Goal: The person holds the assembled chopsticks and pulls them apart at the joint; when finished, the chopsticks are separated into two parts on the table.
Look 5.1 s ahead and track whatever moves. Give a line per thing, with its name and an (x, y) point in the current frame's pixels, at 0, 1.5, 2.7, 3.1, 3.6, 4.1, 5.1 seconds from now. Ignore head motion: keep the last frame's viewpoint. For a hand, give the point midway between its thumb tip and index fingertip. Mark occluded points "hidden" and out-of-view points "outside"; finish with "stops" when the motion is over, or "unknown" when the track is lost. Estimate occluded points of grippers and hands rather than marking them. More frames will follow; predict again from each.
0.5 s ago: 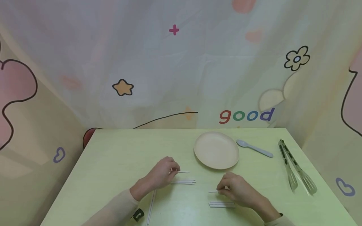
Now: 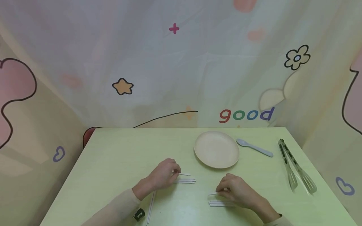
left hand: (181, 170) (184, 172) (184, 173) (184, 173) (184, 173) (184, 173) (172, 169)

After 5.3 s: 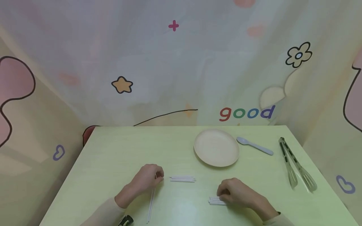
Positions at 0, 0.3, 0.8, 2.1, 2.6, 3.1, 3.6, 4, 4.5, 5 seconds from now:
white chopstick tip half: (149, 210) (149, 210) (149, 210) (151, 207) (149, 204) (147, 203) (145, 200) (145, 197) (145, 192) (146, 184)
white chopstick handle half: (153, 190) (153, 190) (153, 190) (156, 182) (158, 182) (157, 181) (159, 178) (161, 176) (161, 171) (165, 166)
left hand: (166, 173) (163, 177) (160, 187) (159, 197) (154, 195) (153, 195) (152, 191) (152, 188) (152, 183) (155, 176)

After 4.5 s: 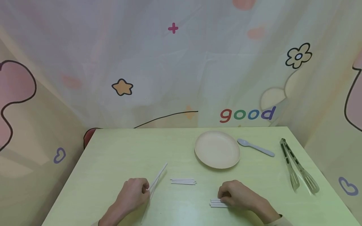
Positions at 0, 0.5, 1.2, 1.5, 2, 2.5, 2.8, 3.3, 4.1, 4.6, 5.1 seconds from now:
white chopstick tip half: (145, 194) (146, 186) (150, 179) (152, 177) (157, 173) (163, 172) (167, 171) (172, 171) (178, 170) (178, 169) (145, 162)
white chopstick handle half: (160, 173) (164, 167) (170, 164) (172, 165) (181, 166) (187, 167) (192, 168) (196, 169) (198, 170) (198, 169) (226, 160)
left hand: (153, 186) (155, 178) (158, 172) (159, 171) (165, 169) (171, 168) (173, 167) (177, 168) (181, 167) (180, 167) (149, 161)
right hand: (220, 194) (219, 194) (218, 184) (216, 178) (212, 170) (208, 166) (205, 165) (200, 165) (198, 166) (198, 164) (225, 158)

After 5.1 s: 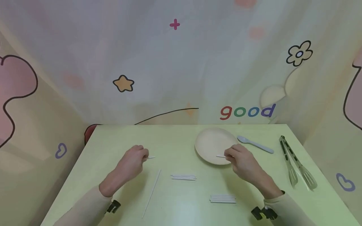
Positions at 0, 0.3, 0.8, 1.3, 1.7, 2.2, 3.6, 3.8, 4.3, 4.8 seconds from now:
white chopstick tip half: (146, 158) (156, 160) (159, 160) (161, 161) (164, 160) (168, 160) (176, 164) (177, 164) (179, 167) (181, 170)
white chopstick handle half: (226, 157) (217, 163) (219, 166) (219, 168) (219, 172) (219, 176) (220, 184) (220, 185) (220, 188) (221, 191)
left hand: (151, 157) (160, 157) (162, 157) (164, 158) (167, 158) (170, 159) (178, 161) (179, 161) (181, 164) (183, 166)
right hand: (225, 155) (217, 160) (217, 162) (218, 165) (218, 168) (218, 172) (219, 180) (219, 181) (219, 183) (220, 186)

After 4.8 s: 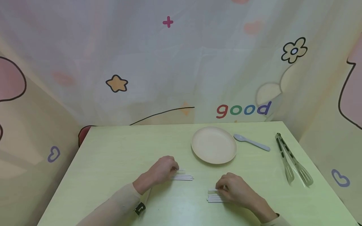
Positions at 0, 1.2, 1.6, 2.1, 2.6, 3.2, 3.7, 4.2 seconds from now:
left hand: (179, 167) (180, 169) (180, 169) (180, 169) (180, 169) (179, 166) (173, 160) (163, 166)

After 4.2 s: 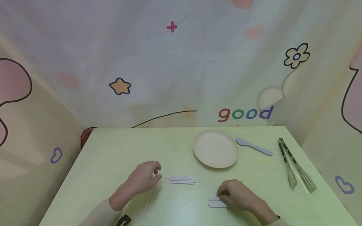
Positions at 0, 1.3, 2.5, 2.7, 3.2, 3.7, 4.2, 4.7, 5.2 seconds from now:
long white assembled chopstick: (149, 197) (149, 197) (150, 197) (150, 197) (146, 196) (144, 192) (143, 191) (145, 187) (145, 185)
left hand: (164, 169) (153, 197) (151, 200) (151, 200) (146, 198) (144, 193) (143, 192) (145, 188) (146, 187)

